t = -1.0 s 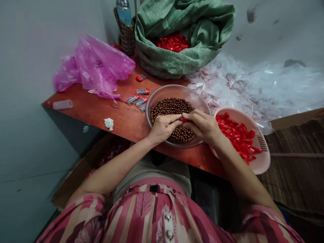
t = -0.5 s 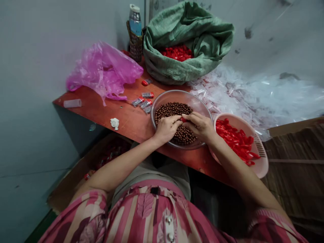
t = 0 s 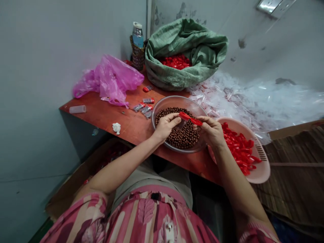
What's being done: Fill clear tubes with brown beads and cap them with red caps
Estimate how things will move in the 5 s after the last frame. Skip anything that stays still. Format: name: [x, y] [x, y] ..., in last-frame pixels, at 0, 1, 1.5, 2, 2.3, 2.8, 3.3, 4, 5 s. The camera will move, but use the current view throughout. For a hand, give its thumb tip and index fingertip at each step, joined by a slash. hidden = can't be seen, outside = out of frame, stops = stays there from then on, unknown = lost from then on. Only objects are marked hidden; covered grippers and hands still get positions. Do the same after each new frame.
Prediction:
clear plastic tube: [179, 119] [179, 121] [140, 104] [143, 108] stops
red cap: [185, 117] [183, 117] [164, 112] [150, 109] stops
clear plastic tube: hidden hidden hidden hidden [206, 98] [169, 129] [184, 123] [190, 129] [191, 129]
left hand: [183, 119]/[183, 115] [179, 117]/[181, 113] [147, 102]/[145, 99] [169, 117]/[171, 111] [171, 121]/[172, 116] [166, 119]/[171, 115] [181, 126]/[183, 116] [190, 131]/[191, 126] [194, 130]/[188, 126]
right hand: [202, 122]/[198, 117] [194, 109]/[185, 116] unknown

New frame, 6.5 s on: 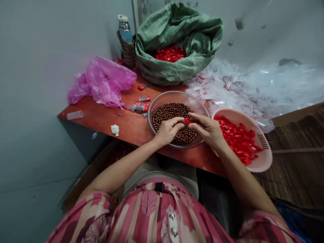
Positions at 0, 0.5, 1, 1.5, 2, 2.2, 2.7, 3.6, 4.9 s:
clear plastic tube: [184, 125] [186, 128] [180, 130] [145, 97] [151, 86] stops
red cap: [187, 122] [191, 124] [184, 125] [149, 91] [147, 89] stops
left hand: [184, 124]/[186, 121] [184, 126]/[188, 124] [181, 125]/[186, 122] [149, 96]/[148, 90] [165, 115]/[165, 110] [165, 116]/[165, 112] [165, 115]/[166, 111] [182, 124]/[185, 112] [185, 125]/[184, 117]
right hand: [190, 125]/[188, 116] [197, 121]/[188, 120] [187, 122]/[184, 122] [203, 97]/[207, 98] [198, 97]/[205, 98] [200, 99]/[205, 96] [184, 120]/[179, 120] [184, 124]/[182, 113] [188, 132]/[186, 133]

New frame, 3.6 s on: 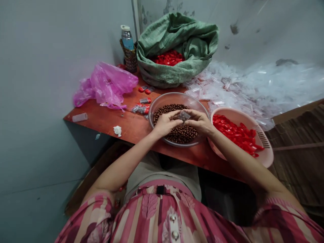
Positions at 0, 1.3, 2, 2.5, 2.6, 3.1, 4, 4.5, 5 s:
red cap: hidden hidden hidden hidden [225, 126] [225, 116] [188, 117] [187, 120] [187, 115]
left hand: [182, 122]/[185, 111] [185, 123]/[184, 115] [186, 123]/[185, 117] [186, 120]/[184, 117] [186, 120]/[184, 117] [187, 121]/[187, 117] [184, 123]/[187, 119] [184, 126]/[188, 124] [183, 119]/[186, 116]
right hand: [184, 123]/[181, 112] [189, 131]/[187, 133] [209, 105]/[206, 105] [231, 125]/[229, 124] [227, 125]/[226, 123] [229, 118]/[227, 115] [188, 122]/[184, 116] [188, 125]/[183, 117] [183, 128]/[186, 108]

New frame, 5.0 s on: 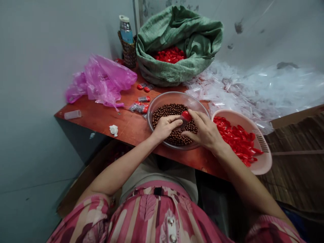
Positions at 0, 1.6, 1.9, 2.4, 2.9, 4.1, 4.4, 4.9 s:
red cap: [186, 116] [140, 102] stops
clear plastic tube: hidden hidden [200, 103] [181, 115] hidden [184, 126] [185, 128] [181, 117]
left hand: [184, 122]/[186, 118] [164, 109]/[163, 104] [177, 111]/[175, 103] [179, 118]/[178, 111] [166, 113]/[165, 109] [184, 127]/[185, 123] [185, 128]/[186, 125] [186, 121]/[184, 116]
right hand: [183, 130]/[188, 109] [215, 102]/[220, 96] [200, 110]/[199, 92] [181, 120]/[179, 113] unknown

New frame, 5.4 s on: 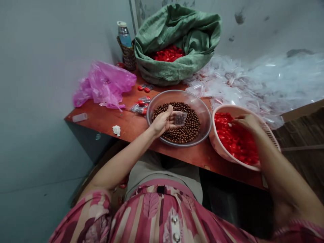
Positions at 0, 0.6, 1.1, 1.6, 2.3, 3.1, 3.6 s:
red cap: hidden [190, 127] [201, 111] [184, 117] [179, 115] hidden hidden
left hand: [174, 104]/[184, 115] [182, 124]/[186, 119] [181, 121]/[185, 115] [181, 123]/[186, 118] [178, 120]/[183, 113] [179, 119]/[182, 113] [181, 122]/[183, 114]
right hand: [232, 119]/[236, 121] [190, 132]/[183, 122] [198, 117]/[195, 107] [186, 121]/[182, 115] [182, 120]/[176, 110] [189, 108]/[189, 111] [184, 112]/[181, 114]

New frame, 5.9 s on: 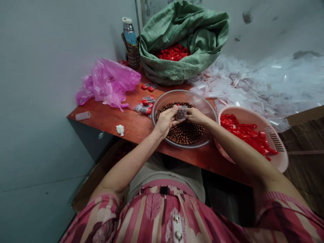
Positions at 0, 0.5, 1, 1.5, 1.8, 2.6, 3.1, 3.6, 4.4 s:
clear plastic tube: [181, 113] [188, 118] [185, 116] [186, 119] [184, 124] [185, 121] [181, 119] [152, 95] [146, 107]
red cap: hidden [195, 109] [191, 107] [188, 113] [186, 120] [188, 114] [182, 111] [153, 85] hidden
left hand: [178, 106]/[183, 108] [186, 118]/[189, 113] [185, 116]/[188, 113] [186, 121]/[189, 117] [186, 124]/[191, 124] [184, 117]/[189, 114] [182, 115]/[183, 111] [154, 91]/[152, 87] [168, 112]/[169, 104]
right hand: [180, 115]/[178, 114] [195, 116]/[193, 106] [191, 116]/[188, 109] [193, 119]/[188, 112] [192, 125]/[185, 118] [186, 127]/[191, 107] [179, 122]/[180, 104] [210, 95]/[208, 90] [207, 89]/[207, 82]

